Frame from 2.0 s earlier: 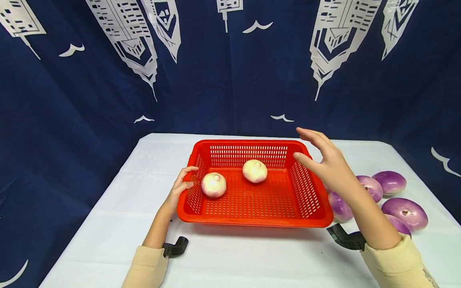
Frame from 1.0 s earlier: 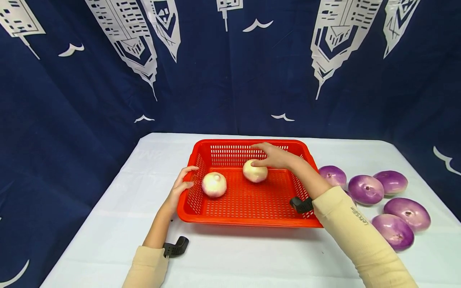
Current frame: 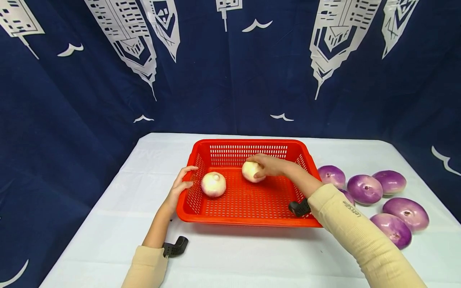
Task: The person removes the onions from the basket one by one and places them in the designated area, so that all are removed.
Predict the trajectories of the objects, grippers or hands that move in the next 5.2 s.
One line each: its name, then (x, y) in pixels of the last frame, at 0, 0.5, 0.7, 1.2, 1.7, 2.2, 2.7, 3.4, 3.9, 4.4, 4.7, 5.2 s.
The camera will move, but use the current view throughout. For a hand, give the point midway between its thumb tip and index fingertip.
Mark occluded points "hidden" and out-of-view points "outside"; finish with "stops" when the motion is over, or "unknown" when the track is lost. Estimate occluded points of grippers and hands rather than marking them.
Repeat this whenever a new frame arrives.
pale cream onion with purple base: (254, 171) (253, 169) (254, 167) (256, 161) (262, 157) (275, 153) (291, 149) (332, 148) (368, 160) (379, 182) (373, 195) (369, 201)
right hand: (255, 170) (255, 166) (256, 165) (258, 159) (264, 155) (276, 151) (294, 147) (340, 146) (377, 159) (388, 178) (379, 190) (374, 195)

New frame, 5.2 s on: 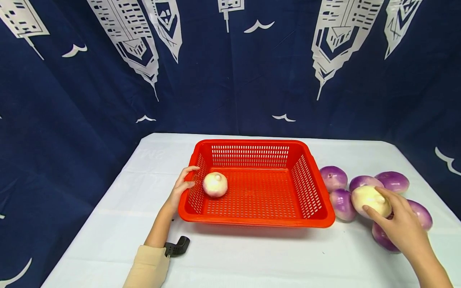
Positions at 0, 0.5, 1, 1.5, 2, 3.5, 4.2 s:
pale cream onion with purple base: (371, 202) (364, 210) (355, 224) (351, 237) stops
right hand: (377, 196) (368, 205) (356, 219) (353, 231) (354, 216) (273, 141) (228, 157)

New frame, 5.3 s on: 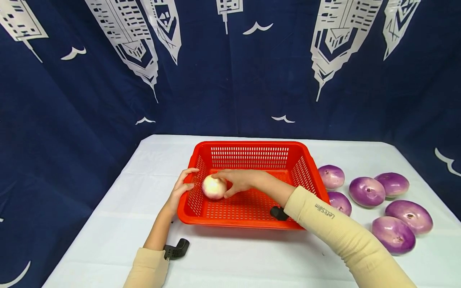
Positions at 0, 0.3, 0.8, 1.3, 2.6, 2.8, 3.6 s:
white onion with purple blush: (214, 186) (214, 186) (214, 187) (215, 184) (263, 157) (278, 150) (342, 166)
right hand: (224, 187) (223, 186) (221, 187) (218, 184) (266, 158) (280, 152) (347, 166)

